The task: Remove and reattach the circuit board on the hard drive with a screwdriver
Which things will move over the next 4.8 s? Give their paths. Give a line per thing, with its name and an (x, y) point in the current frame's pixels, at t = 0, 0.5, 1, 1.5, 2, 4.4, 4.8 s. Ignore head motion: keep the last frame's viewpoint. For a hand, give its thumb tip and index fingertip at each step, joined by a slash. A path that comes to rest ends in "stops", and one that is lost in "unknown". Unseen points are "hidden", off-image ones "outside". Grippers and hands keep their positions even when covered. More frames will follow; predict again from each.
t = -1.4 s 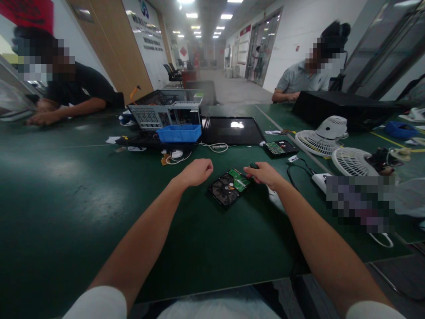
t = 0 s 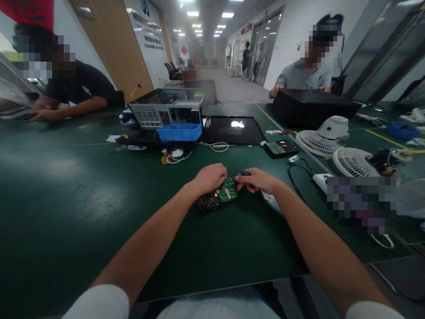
hard drive with green circuit board: (218, 195) (217, 194) (219, 194) (224, 191) (227, 182) (226, 176) (226, 176)
green-handled screwdriver: (244, 175) (246, 171) (253, 169) (254, 169) (256, 168) (254, 158) (253, 158)
left hand: (225, 176)/(225, 179) (220, 171)/(219, 171) (227, 203)/(228, 178) (226, 206)/(235, 178) (218, 190)/(234, 168) (210, 162)/(209, 160) (212, 164)/(209, 158)
right hand: (235, 179)/(236, 183) (238, 177)/(239, 175) (245, 173)/(247, 163) (246, 170)/(248, 162) (250, 162)/(252, 160) (247, 157)/(249, 153) (246, 158)/(248, 154)

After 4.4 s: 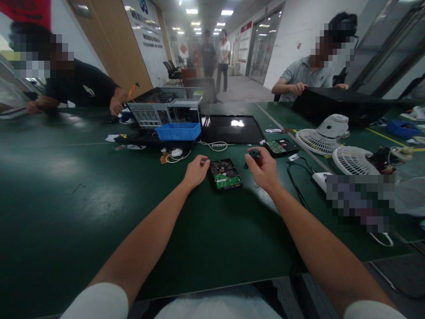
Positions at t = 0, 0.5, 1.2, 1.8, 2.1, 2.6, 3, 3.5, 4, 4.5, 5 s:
left hand: (209, 161)/(208, 159) (211, 163)/(208, 157) (227, 193)/(226, 182) (224, 191)/(225, 181) (226, 189)/(226, 179) stops

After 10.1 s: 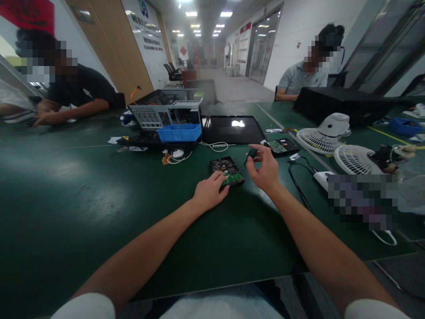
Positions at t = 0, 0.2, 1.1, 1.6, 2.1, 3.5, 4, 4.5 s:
left hand: (228, 186)/(226, 179) (228, 186)/(226, 179) (227, 184)/(227, 177) (216, 176)/(220, 171) (214, 172)/(216, 174) (217, 173)/(222, 174) (228, 185)/(225, 176) (227, 188)/(224, 176)

